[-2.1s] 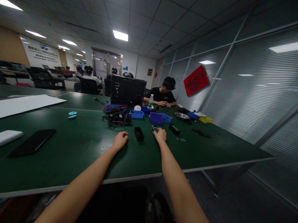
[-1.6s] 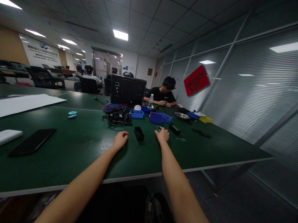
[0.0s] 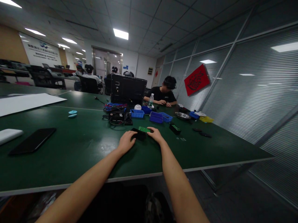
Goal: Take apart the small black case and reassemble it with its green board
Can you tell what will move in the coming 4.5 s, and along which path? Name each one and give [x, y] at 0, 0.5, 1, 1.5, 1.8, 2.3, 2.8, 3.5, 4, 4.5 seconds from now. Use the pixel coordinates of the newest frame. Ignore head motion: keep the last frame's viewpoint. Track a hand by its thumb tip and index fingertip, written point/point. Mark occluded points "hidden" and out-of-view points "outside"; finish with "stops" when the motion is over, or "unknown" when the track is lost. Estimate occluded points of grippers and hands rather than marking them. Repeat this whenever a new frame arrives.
small black plastic case: [138, 134] [136, 137] [136, 137] [136, 137] [136, 138] [145, 132] [155, 130] [150, 130] [149, 129] [146, 129]
green circuit board: [145, 129] [144, 130] [137, 129] [136, 132] [135, 134] [145, 129] [155, 127] hidden hidden hidden
left hand: [135, 140]/[138, 133] [132, 141]/[130, 129] [132, 140]/[127, 127] [132, 140]/[127, 127] [132, 140]/[127, 127] [131, 139]/[128, 127] [131, 139]/[129, 128] [131, 139]/[130, 130] stops
right hand: [148, 133]/[147, 128] [146, 134]/[146, 129] [141, 134]/[140, 128] [141, 136]/[139, 130] [140, 136]/[139, 129] [146, 133]/[149, 129] [158, 129]/[160, 130] [150, 133]/[154, 128] [150, 133]/[152, 128] [144, 131]/[149, 127]

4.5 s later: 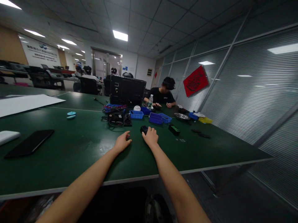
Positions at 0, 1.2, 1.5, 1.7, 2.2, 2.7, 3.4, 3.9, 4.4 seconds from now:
small black plastic case: [145, 130] [127, 133] [127, 132] [127, 131] [114, 129] [83, 127] [68, 129] [106, 131] [134, 135]
left hand: [131, 140]/[130, 132] [129, 137]/[128, 128] [130, 139]/[132, 133] [130, 139]/[133, 133] [122, 137]/[121, 133] [93, 134]/[91, 131] [75, 132]/[64, 132] [108, 134]/[103, 130] [134, 143]/[130, 130]
right hand: [143, 133]/[148, 128] [135, 134]/[133, 135] [135, 135]/[133, 135] [135, 135]/[134, 135] [136, 136]/[134, 135] [136, 136]/[134, 136] [136, 135]/[134, 136] [136, 136]/[134, 136] [141, 129]/[140, 129]

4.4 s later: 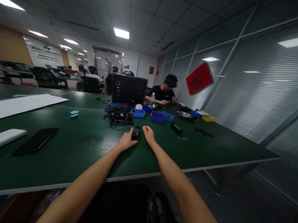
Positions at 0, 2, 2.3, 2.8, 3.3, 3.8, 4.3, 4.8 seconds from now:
small black plastic case: [136, 133] [142, 133] [142, 133] [141, 135] [140, 136] stops
green circuit board: hidden [157, 128] [157, 128] [157, 128] [157, 128] [149, 130] stops
left hand: [136, 141]/[132, 128] [132, 137]/[134, 133] [132, 137]/[135, 134] [135, 137]/[134, 128] [135, 138]/[136, 132] [134, 138]/[136, 135] [133, 138]/[135, 136] [133, 140]/[132, 128]
right hand: [143, 128]/[142, 127] [147, 128]/[146, 133] [143, 132]/[144, 127] [144, 129]/[143, 133] [157, 129]/[159, 131] [150, 130]/[154, 129] [148, 133]/[151, 129] [150, 134]/[151, 130]

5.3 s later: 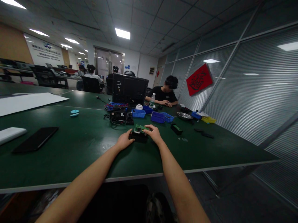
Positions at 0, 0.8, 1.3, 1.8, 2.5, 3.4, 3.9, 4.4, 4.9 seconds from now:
small black plastic case: [138, 137] [139, 137] [139, 137] [159, 131] [154, 129] [148, 130] [133, 132] [130, 131] [111, 127]
green circuit board: [141, 128] [139, 132] [139, 134] [160, 128] hidden hidden hidden hidden hidden
left hand: [133, 140]/[132, 129] [134, 140]/[132, 129] [133, 139]/[132, 129] [133, 139]/[133, 130] [133, 139]/[134, 131] [133, 139]/[134, 132] [134, 133]/[129, 126] [134, 137]/[134, 132] [117, 133]/[116, 128]
right hand: [143, 130]/[144, 127] [141, 135]/[142, 131] [141, 138]/[142, 133] [162, 129]/[164, 130] [153, 132]/[158, 128] [148, 129]/[153, 127] [139, 131]/[138, 132] [141, 133]/[140, 134] [141, 133]/[140, 134]

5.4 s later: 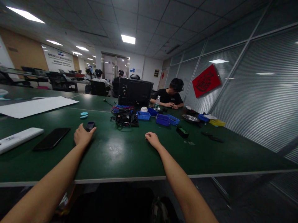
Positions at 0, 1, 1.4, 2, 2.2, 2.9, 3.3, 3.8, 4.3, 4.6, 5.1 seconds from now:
small black plastic case: [90, 127] [89, 127] [89, 127] [121, 131] [133, 132] [146, 132] [161, 131] [165, 125] [151, 133] stops
left hand: [95, 128]/[81, 125] [93, 127]/[83, 127] [92, 128]/[83, 128] [123, 135]/[118, 132] [135, 138]/[130, 131] [139, 141]/[140, 135] [139, 141]/[140, 136] stops
right hand: [146, 136]/[145, 136] [146, 135]/[145, 136] [146, 136]/[145, 136] [146, 136]/[145, 136] [146, 136]/[145, 136] [146, 136]/[149, 132] [160, 134]/[164, 132] [163, 129]/[169, 126] [152, 132]/[156, 132] [166, 131]/[167, 133] [159, 133]/[162, 132]

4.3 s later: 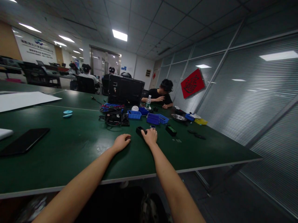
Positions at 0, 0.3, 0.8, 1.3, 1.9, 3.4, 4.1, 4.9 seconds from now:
small black plastic case: [142, 131] [141, 133] [141, 133] [141, 133] [141, 133] [138, 132] [135, 137] [134, 137]
green circuit board: [153, 128] [153, 130] [149, 129] [147, 130] [148, 131] hidden hidden [143, 126]
left hand: [130, 140]/[131, 137] [129, 140]/[131, 137] [129, 140]/[131, 137] [129, 140]/[131, 137] [129, 140]/[131, 137] [130, 140]/[131, 137] [131, 139]/[128, 128] [130, 140]/[129, 132]
right hand: [143, 130]/[146, 131] [156, 129]/[157, 131] [149, 131]/[152, 130] [149, 131]/[152, 130] [149, 134]/[151, 130] [137, 133]/[141, 131] [143, 129]/[142, 132] [146, 128]/[147, 126]

